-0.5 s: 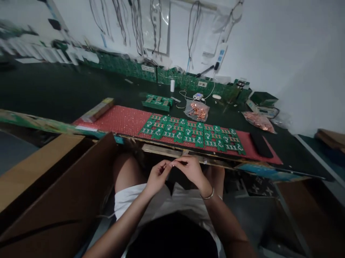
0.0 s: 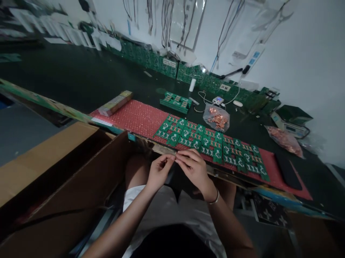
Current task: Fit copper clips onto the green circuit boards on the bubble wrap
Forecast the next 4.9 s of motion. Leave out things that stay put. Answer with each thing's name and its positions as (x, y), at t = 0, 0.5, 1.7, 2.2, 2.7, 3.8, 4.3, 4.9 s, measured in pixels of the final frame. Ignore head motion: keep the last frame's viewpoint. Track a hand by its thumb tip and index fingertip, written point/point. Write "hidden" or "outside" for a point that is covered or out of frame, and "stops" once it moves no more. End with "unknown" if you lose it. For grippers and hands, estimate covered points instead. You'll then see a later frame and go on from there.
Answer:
small copper clip: hidden hidden (152, 143) (152, 142) (152, 143) (156, 144) stops
left hand: (176, 157)/(176, 161) (156, 145)/(156, 143) (154, 142)/(154, 141) (153, 142)/(154, 140) (155, 142)/(155, 140) (159, 141)/(159, 139) (160, 145)/(162, 152) (158, 141)/(158, 148)
right hand: (178, 160)/(173, 157) (168, 138)/(165, 137) (166, 137)/(163, 139) (167, 138)/(163, 139) (169, 140)/(164, 137) (165, 144)/(161, 140) (161, 149)/(157, 143) (159, 146)/(156, 146)

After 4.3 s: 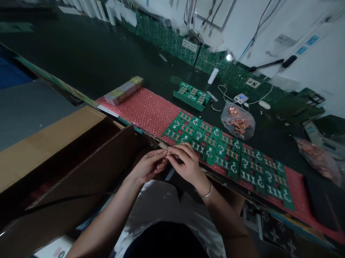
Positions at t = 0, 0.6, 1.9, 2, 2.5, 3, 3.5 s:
left hand: (170, 152)/(170, 158) (167, 145)/(167, 152) (153, 137)/(162, 140) (150, 136)/(161, 139) (159, 145)/(164, 147) (157, 142)/(165, 145) (155, 141)/(159, 136)
right hand: (171, 156)/(166, 148) (168, 150)/(165, 149) (170, 140)/(166, 138) (163, 147)/(158, 141) (164, 153)/(157, 147) (163, 151)/(159, 148) (167, 134)/(164, 134)

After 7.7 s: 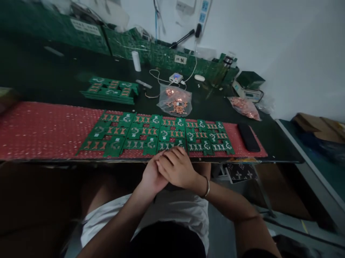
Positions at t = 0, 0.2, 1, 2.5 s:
left hand: (166, 154)/(164, 154) (165, 155)/(165, 153) (158, 158)/(161, 157) (137, 175)/(137, 176)
right hand: (156, 165)/(159, 163) (157, 164)/(156, 159) (162, 165)/(153, 158) (136, 183)/(132, 180)

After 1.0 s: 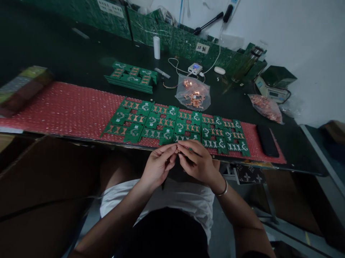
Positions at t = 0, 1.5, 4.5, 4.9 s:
left hand: (179, 148)/(180, 148) (156, 161)/(155, 162) unknown
right hand: (181, 156)/(174, 148) (155, 169)/(150, 165) (167, 156)/(168, 154) (164, 162)/(157, 159)

